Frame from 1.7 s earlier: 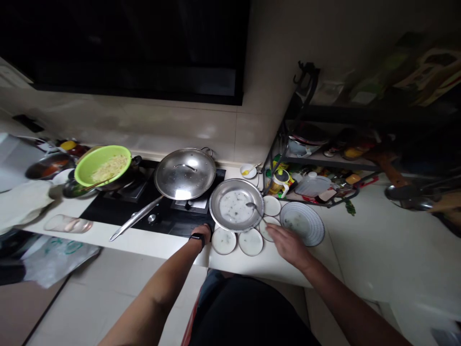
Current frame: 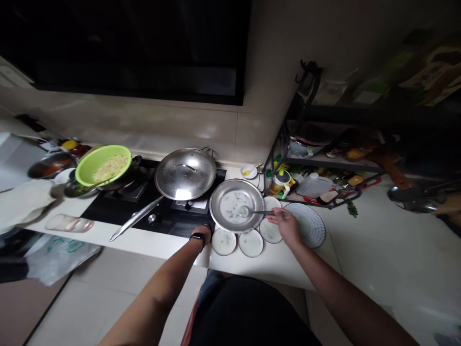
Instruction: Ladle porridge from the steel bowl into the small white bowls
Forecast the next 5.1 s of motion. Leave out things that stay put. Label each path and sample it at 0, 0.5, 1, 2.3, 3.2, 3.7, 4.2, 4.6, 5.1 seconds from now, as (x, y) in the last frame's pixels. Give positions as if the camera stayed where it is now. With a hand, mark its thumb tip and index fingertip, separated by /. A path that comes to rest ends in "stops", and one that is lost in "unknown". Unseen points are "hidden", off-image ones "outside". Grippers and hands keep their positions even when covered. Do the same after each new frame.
small steel ladle: (258, 212) (290, 211) hidden (257, 213) (308, 232) (310, 227) (275, 214) (253, 215) (309, 228)
right hand: (273, 207)/(272, 210) (305, 229)/(297, 224) unknown

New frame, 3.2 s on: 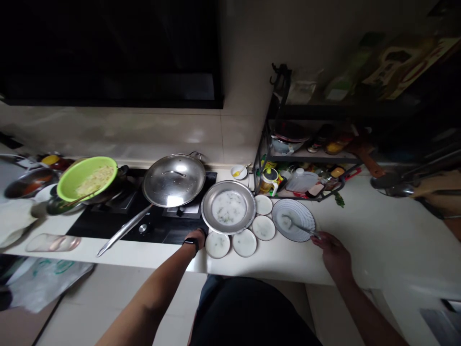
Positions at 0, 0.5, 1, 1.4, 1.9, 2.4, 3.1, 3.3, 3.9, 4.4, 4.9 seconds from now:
small steel ladle: (297, 226) (299, 221) (264, 212) (243, 215) (299, 222) (297, 227) (259, 213) (246, 212) (298, 218) (297, 225) (266, 213)
right hand: (320, 233)/(317, 235) (327, 225)/(328, 230) (283, 207)/(284, 211) (259, 235)/(249, 232) (317, 229)/(314, 229) (326, 233)/(328, 238) (278, 208)/(279, 212) (257, 217)/(253, 216) (314, 226)/(311, 226) (325, 229)/(325, 234) (285, 210)/(285, 214)

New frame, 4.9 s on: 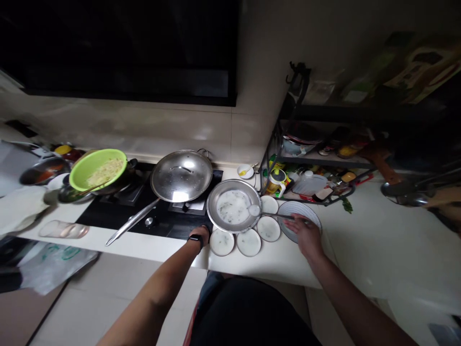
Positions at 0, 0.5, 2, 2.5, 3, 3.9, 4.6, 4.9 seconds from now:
small steel ladle: (272, 214) (273, 214) (262, 213) (281, 211) (304, 230) (282, 215) (286, 209) (306, 225)
right hand: (293, 212)/(292, 216) (287, 235)/(278, 229) (281, 209)/(280, 213) (296, 230)/(288, 224) (329, 238)/(327, 240) (309, 216)/(311, 221) (302, 228)/(295, 222) (325, 233)/(323, 234)

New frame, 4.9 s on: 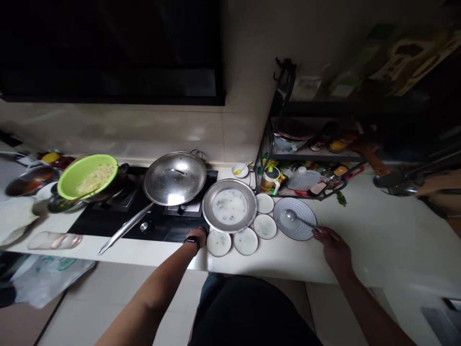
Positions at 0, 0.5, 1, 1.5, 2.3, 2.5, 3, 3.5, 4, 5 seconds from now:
small steel ladle: (302, 221) (299, 223) (264, 210) (255, 209) (299, 228) (299, 223) (255, 212) (282, 209) (298, 226) (241, 214)
right hand: (320, 228)/(318, 229) (326, 228)/(327, 232) (285, 206)/(286, 210) (271, 230)/(262, 226) (328, 234)/(328, 238) (329, 230)/(328, 233) (273, 209)/(271, 212) (298, 227)/(292, 222) (326, 234)/(326, 237) (256, 226)/(249, 224)

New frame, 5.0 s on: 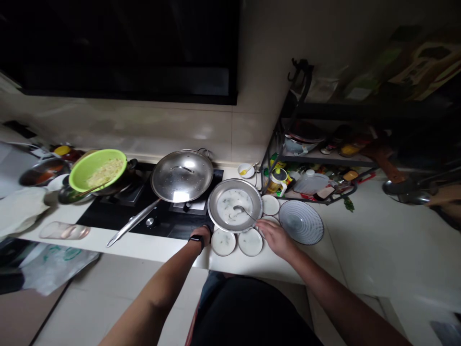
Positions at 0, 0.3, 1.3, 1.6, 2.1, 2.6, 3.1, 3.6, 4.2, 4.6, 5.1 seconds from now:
small steel ladle: (247, 214) (298, 212) (288, 216) (253, 213) (295, 215) (306, 231) (274, 212) (285, 211) (303, 230) (275, 216) (275, 215)
right hand: (262, 227)/(255, 225) (314, 229)/(308, 225) (316, 219)/(315, 223) (271, 218)/(266, 218) (313, 225)/(307, 221) (333, 237)/(329, 239) (298, 212)/(295, 215) (298, 233)/(288, 227) (333, 239)/(331, 243) (299, 218)/(296, 221) (289, 235)/(280, 229)

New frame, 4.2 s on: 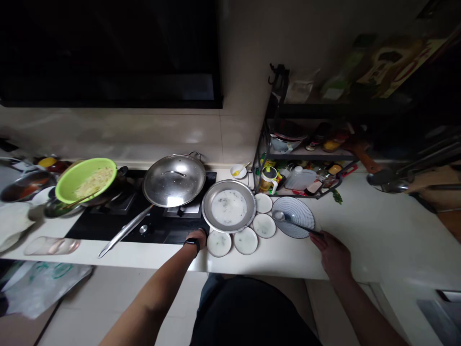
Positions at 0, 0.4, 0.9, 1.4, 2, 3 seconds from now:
small steel ladle: (295, 224) (267, 212) (267, 211) (297, 225) (259, 214) (278, 205)
right hand: (322, 230)/(321, 234) (289, 213)/(287, 216) (280, 230)/(272, 225) (319, 230)/(318, 233) (278, 216)/(273, 217) (295, 204)/(295, 209)

